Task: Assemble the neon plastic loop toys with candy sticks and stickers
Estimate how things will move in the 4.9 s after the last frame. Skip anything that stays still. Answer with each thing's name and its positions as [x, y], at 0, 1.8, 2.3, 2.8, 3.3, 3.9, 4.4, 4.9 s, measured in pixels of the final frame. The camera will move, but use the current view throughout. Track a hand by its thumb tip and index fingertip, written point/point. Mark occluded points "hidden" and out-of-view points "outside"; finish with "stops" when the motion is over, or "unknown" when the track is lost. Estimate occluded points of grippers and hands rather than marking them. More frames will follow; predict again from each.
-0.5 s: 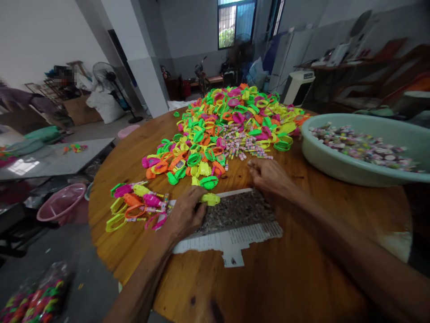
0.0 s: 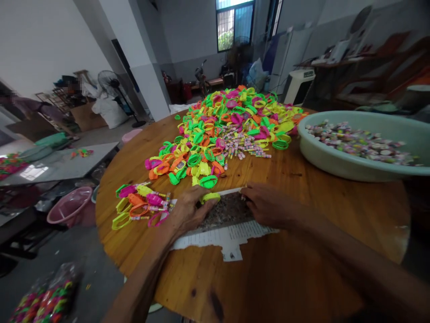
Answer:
wrapped candy stick: [243, 190] hidden [231, 200] [224, 197] [223, 199] [224, 199] [222, 200] [217, 196]

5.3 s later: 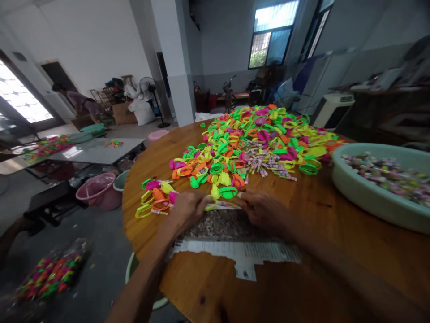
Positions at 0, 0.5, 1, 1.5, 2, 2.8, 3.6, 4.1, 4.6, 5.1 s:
yellow plastic loop toy: [209, 206] [187, 196] [167, 187] stops
green plastic loop toy: [228, 192] [228, 193] [238, 204] [236, 206] [235, 208] [238, 208] [237, 210] [237, 207] [145, 176] [148, 173]
wrapped candy stick: hidden hidden hidden hidden [267, 181] [249, 203] [249, 209] [249, 206] [157, 170] [160, 173]
left hand: [210, 198]/[206, 206] [189, 192]/[187, 188] [240, 206]/[241, 201] [238, 210]/[243, 206] [239, 214]/[244, 205] [242, 214]/[245, 204] [240, 212]/[243, 205] [236, 210]/[237, 202] [151, 176]/[145, 174] [198, 184]/[203, 178]
right hand: [239, 202]/[244, 207] [235, 194]/[234, 195] [256, 197]/[253, 194] [263, 170]/[263, 170] [275, 188]/[271, 189] [257, 211]/[253, 210] [258, 221]/[253, 220] [257, 211]/[253, 209] [289, 183]/[294, 185] [291, 194]/[293, 199]

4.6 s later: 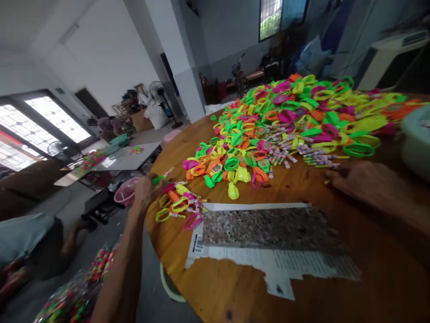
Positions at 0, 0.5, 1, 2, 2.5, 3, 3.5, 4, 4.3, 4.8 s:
yellow plastic loop toy: [233, 191] [233, 191] [237, 194] [245, 207] [245, 206] [241, 207] [157, 178] [160, 180] [162, 182] [165, 183]
wrapped candy stick: [329, 181] [326, 182] [316, 183] [259, 211] [259, 211] [251, 208] [170, 178] [172, 174] [175, 177] [179, 181]
left hand: [162, 180]/[157, 179] [209, 185]/[214, 177] [231, 197]/[230, 197] [248, 214]/[251, 215] [244, 214]/[250, 218] [241, 219]/[243, 222] [162, 178]/[163, 183] [172, 178]/[174, 182] [172, 176]/[171, 177] [254, 182]/[259, 180]
right hand: [324, 170]/[331, 172] [329, 185]/[332, 191] [316, 186]/[320, 194] [267, 224]/[265, 227] [273, 227]/[264, 226] [259, 226]/[263, 231] [214, 191]/[209, 183] [199, 175]/[193, 171] [204, 177]/[195, 171] [324, 167]/[320, 162]

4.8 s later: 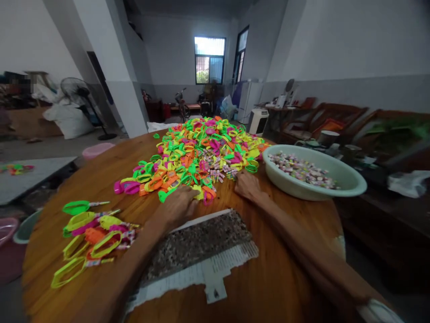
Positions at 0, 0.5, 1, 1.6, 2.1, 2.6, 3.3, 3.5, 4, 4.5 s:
orange plastic loop toy: [209, 191] [216, 189] [213, 198] [206, 214] [202, 220] [201, 220] [198, 218] [198, 217] [174, 219] [147, 222]
magenta plastic loop toy: [208, 198] [208, 198] [208, 198] [208, 198] [208, 198] [208, 198] [208, 198] [208, 198] [221, 204] [223, 203]
wrapped candy stick: hidden [235, 183] [234, 187] [216, 215] [212, 220] [211, 220] [208, 219] [204, 220] [169, 219] [164, 220]
left hand: [196, 200]/[200, 198] [212, 190]/[212, 192] [204, 180]/[201, 183] [202, 221]/[204, 221] [201, 229]/[202, 230] [201, 231]/[203, 231] [199, 232]/[204, 229] [197, 229]/[200, 231] [166, 212]/[163, 214] [223, 209]/[223, 204]
right hand: [239, 183]/[237, 180] [239, 189]/[238, 189] [237, 188]/[238, 190] [223, 217]/[220, 216] [216, 228]/[213, 230] [215, 232]/[215, 234] [215, 234]/[212, 236] [212, 233]/[213, 235] [229, 200]/[231, 207] [236, 186]/[235, 185]

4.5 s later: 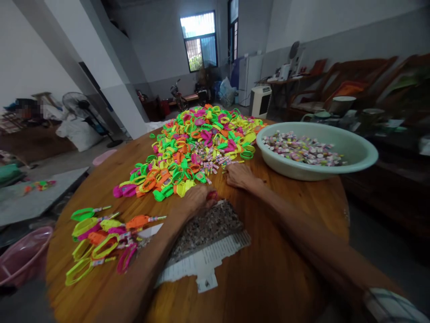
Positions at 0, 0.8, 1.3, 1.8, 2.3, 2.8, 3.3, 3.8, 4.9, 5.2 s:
magenta plastic loop toy: [212, 196] [191, 214] [190, 218] [190, 219] [190, 216] [145, 220] [141, 215] stops
green plastic loop toy: hidden [201, 178] [201, 178] [201, 178] [201, 178] [201, 178] [204, 186] [199, 197] [192, 217] [192, 218]
wrapped candy stick: [227, 170] [207, 209] [203, 213] [203, 214] [202, 217] [160, 218] [156, 214] stops
wrapped candy stick: hidden hidden hidden hidden hidden hidden hidden [207, 180] [204, 212] [205, 215]
left hand: [214, 201]/[216, 196] [194, 218]/[197, 206] [190, 224]/[198, 211] [188, 226]/[199, 212] [193, 221]/[198, 214] [153, 215]/[155, 210] [196, 195]/[196, 193] [202, 193]/[198, 202] [194, 215]/[198, 217] [194, 215]/[195, 221]
right hand: [229, 176]/[229, 175] [216, 219]/[214, 220] [211, 221]/[213, 227] [212, 223]/[212, 228] [213, 228]/[211, 230] [203, 186]/[210, 184] [211, 192]/[212, 193] [213, 186]/[208, 185] [210, 220]/[208, 222] [216, 225]/[211, 226]

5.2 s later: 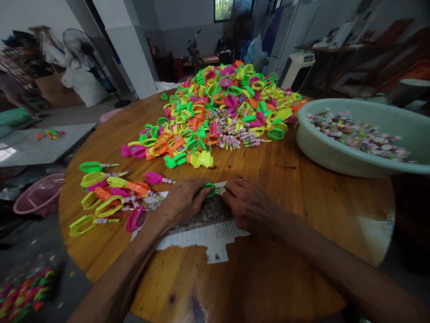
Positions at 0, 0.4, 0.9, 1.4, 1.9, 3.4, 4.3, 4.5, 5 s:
green plastic loop toy: [210, 190] [208, 186] [209, 182] [177, 186] [143, 191] stops
yellow plastic loop toy: [206, 159] [206, 159] [206, 159] [206, 159] [221, 163] [207, 179] [199, 190] stops
wrapped candy stick: [221, 190] [222, 189] [219, 189] [179, 188] hidden hidden [160, 193] stops
wrapped candy stick: hidden hidden hidden hidden hidden [238, 156] [231, 194] [228, 195] [220, 197]
left hand: [211, 188]/[209, 194] [217, 183]/[207, 190] [215, 184]/[206, 190] [175, 176]/[166, 177] [186, 174]/[189, 169] [209, 186]/[213, 177] [200, 196]/[205, 185] stops
right hand: [232, 202]/[226, 202] [226, 197]/[227, 205] [225, 202]/[221, 204] [208, 166]/[207, 157] [225, 167]/[221, 159] [242, 162]/[245, 165] [235, 199]/[235, 202] [242, 208]/[233, 209] [225, 205]/[224, 206]

